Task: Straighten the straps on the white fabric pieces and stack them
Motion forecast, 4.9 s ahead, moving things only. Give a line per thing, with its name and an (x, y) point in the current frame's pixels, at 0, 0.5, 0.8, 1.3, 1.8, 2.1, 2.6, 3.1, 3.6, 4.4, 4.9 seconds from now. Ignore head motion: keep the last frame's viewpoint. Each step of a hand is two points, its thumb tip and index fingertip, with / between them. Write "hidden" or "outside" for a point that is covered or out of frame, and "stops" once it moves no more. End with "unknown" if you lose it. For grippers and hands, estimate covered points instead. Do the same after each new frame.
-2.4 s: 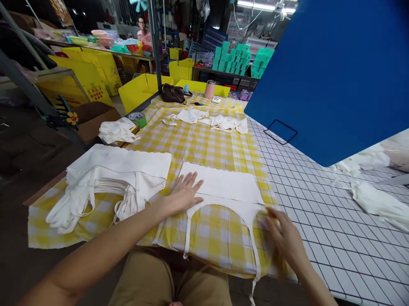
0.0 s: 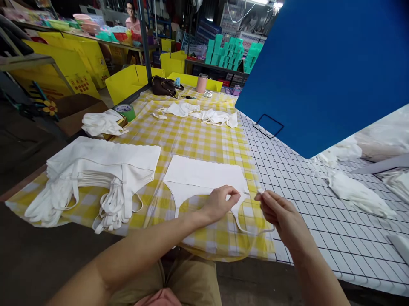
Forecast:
left hand: (239, 196)/(241, 197) (238, 199)/(238, 203) (233, 198)/(230, 201) (221, 189)/(223, 189) (222, 185)/(223, 186) (223, 184)/(222, 188) (223, 184)/(223, 186) (215, 198)/(221, 191) (183, 195)/(190, 182) (183, 201)/(187, 185) unknown
right hand: (262, 192)/(256, 202) (239, 199)/(238, 209) (235, 201)/(232, 201) (232, 186)/(232, 191) (225, 183)/(226, 187) (224, 182)/(224, 184) (227, 182)/(225, 186) (245, 213)/(242, 211) (217, 265)/(212, 260) (177, 275)/(180, 268) (160, 264)/(159, 272)

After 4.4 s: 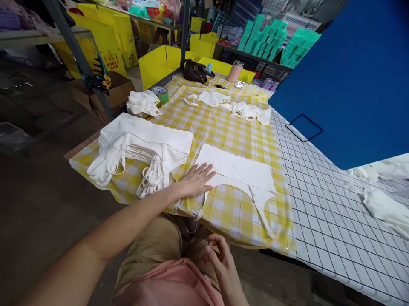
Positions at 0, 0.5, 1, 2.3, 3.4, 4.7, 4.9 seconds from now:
right hand: (208, 247)/(208, 242) (193, 235)/(189, 241) (215, 215)/(213, 203) (207, 229)/(199, 228) (241, 190)/(239, 195) (223, 168)/(221, 168) (222, 167)/(219, 166)

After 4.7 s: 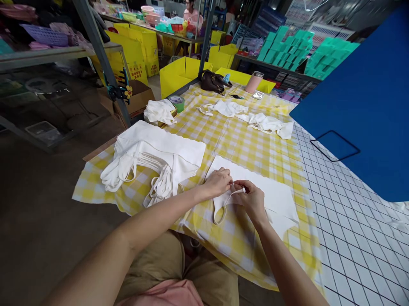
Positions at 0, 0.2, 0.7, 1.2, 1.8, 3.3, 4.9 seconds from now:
white strapped fabric top: (254, 194) (255, 193) (254, 193) (254, 192) (254, 192) (245, 188) (297, 260)
left hand: (230, 184)/(230, 186) (230, 184)/(228, 186) (231, 185)/(228, 186) (233, 184)/(229, 183) (230, 184)/(230, 185) (219, 165)/(218, 161) (211, 177)/(210, 175)
right hand: (236, 186)/(233, 185) (235, 184)/(232, 183) (237, 187)/(231, 183) (237, 184)/(231, 183) (242, 187)/(233, 188) (285, 197)/(292, 198) outside

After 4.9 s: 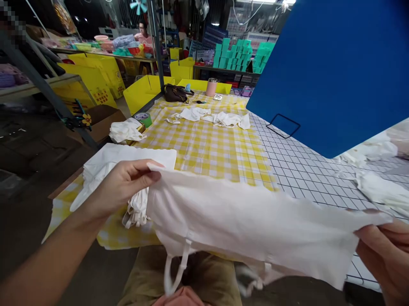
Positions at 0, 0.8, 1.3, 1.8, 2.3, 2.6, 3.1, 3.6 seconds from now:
white strapped fabric top: (249, 223) (221, 195) (220, 195) (220, 195) (218, 195) stops
left hand: (163, 176)/(166, 175) (186, 177)/(192, 165) (189, 189)/(193, 178) (189, 172)/(183, 168) (202, 207)/(208, 191) (200, 219)/(206, 201) unknown
right hand: (341, 222)/(340, 224) (258, 191)/(259, 187) (268, 215)/(267, 216) (251, 187)/(255, 188) (198, 259)/(195, 246) (183, 258)/(181, 262) (180, 259)/(178, 255) (208, 278)/(215, 267)

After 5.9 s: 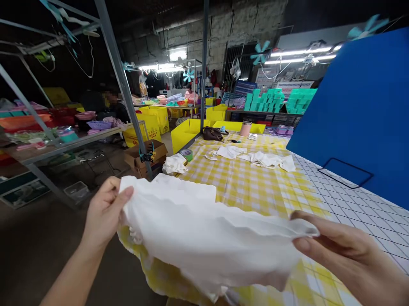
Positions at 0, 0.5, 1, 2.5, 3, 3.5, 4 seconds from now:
white strapped fabric top: (211, 238) (181, 194) (184, 193) (175, 191) stops
white strapped fabric top: (230, 152) (230, 152) (230, 152) (235, 159) (262, 244) (266, 256) (269, 252)
left hand: (133, 188)/(126, 194) (158, 174)/(156, 179) (161, 175)/(159, 176) (249, 181)/(254, 184) (248, 232)/(254, 227) (245, 209)/(243, 210) (249, 198)/(248, 200)

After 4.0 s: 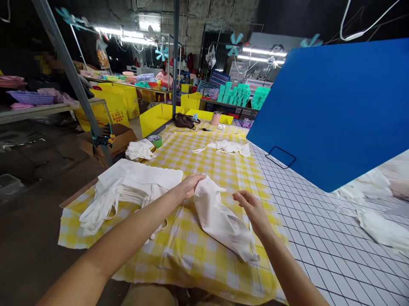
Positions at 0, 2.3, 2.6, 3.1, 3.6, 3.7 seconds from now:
white strapped fabric top: (220, 219) (230, 222) (223, 214) (221, 204) (222, 208) (222, 208)
left hand: (208, 177)/(207, 179) (193, 183)/(189, 185) (194, 185)/(196, 188) (200, 214)/(205, 200) (198, 184)/(196, 182) (197, 186)/(195, 183)
right hand: (235, 192)/(234, 196) (272, 206)/(274, 212) (253, 200)/(254, 205) (241, 211)/(239, 201) (253, 204)/(259, 209) (253, 205)/(259, 208)

